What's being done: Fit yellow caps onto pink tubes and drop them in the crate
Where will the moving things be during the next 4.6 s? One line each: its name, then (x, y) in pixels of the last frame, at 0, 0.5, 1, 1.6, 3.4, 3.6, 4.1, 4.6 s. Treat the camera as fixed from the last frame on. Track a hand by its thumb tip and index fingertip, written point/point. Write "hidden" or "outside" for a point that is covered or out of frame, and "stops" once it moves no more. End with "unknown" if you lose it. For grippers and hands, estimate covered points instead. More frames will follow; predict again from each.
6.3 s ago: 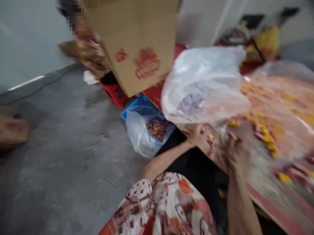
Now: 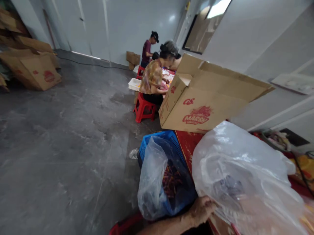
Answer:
left hand: (222, 210)/(217, 211) outside outside outside (175, 179)/(176, 176) (194, 182)/(195, 176) (220, 185)/(222, 183) outside

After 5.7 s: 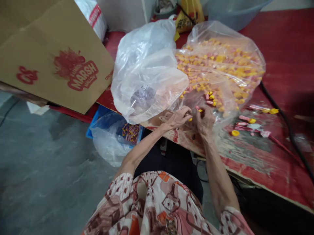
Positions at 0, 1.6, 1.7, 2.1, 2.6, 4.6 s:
pink tube with yellow cap: (199, 110) hidden (187, 118) hidden hidden hidden
pink tube with yellow cap: hidden (207, 111) (206, 112) (197, 118) (202, 125) hidden
right hand: (197, 109)/(197, 109) (209, 111)/(206, 109) (207, 111)/(203, 110) (199, 117)/(200, 118) (209, 112)/(206, 114) (196, 122)/(199, 118)

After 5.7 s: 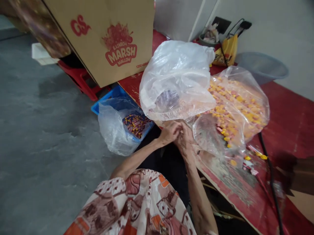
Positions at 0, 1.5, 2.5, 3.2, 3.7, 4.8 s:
pink tube with yellow cap: hidden hidden hidden (219, 135) (214, 136) (208, 132)
left hand: (176, 130)/(181, 127) (191, 117)/(192, 115) (202, 127)/(196, 123) (201, 134)/(206, 133) unknown

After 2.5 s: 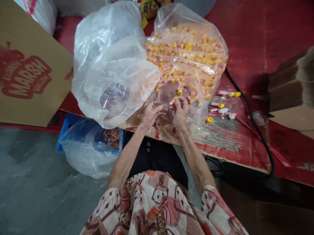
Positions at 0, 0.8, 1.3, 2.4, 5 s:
pink tube with yellow cap: hidden (189, 101) (181, 106) (173, 107) hidden
left hand: (164, 105)/(159, 104) (172, 110)/(175, 107) unknown
right hand: (176, 94)/(174, 99) (189, 99)/(189, 97) (179, 105)/(180, 107) (174, 105)/(173, 108) (176, 100)/(175, 91)

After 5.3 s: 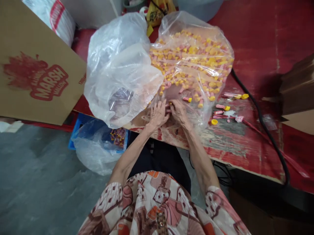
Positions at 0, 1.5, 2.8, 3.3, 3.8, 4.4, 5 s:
pink tube with yellow cap: hidden hidden (175, 114) (133, 128) (129, 126) hidden hidden
left hand: (167, 114)/(166, 101) (164, 111)/(163, 111) (170, 113)/(169, 106) (134, 125)/(135, 126) (133, 128)/(132, 124) (119, 134)/(119, 136) (132, 110)/(130, 104)
right hand: (170, 105)/(166, 103) (186, 105)/(185, 103) (183, 109)/(186, 102) (186, 106)/(186, 101) (176, 110)/(176, 105) (174, 109)/(175, 107) (176, 107)/(176, 107)

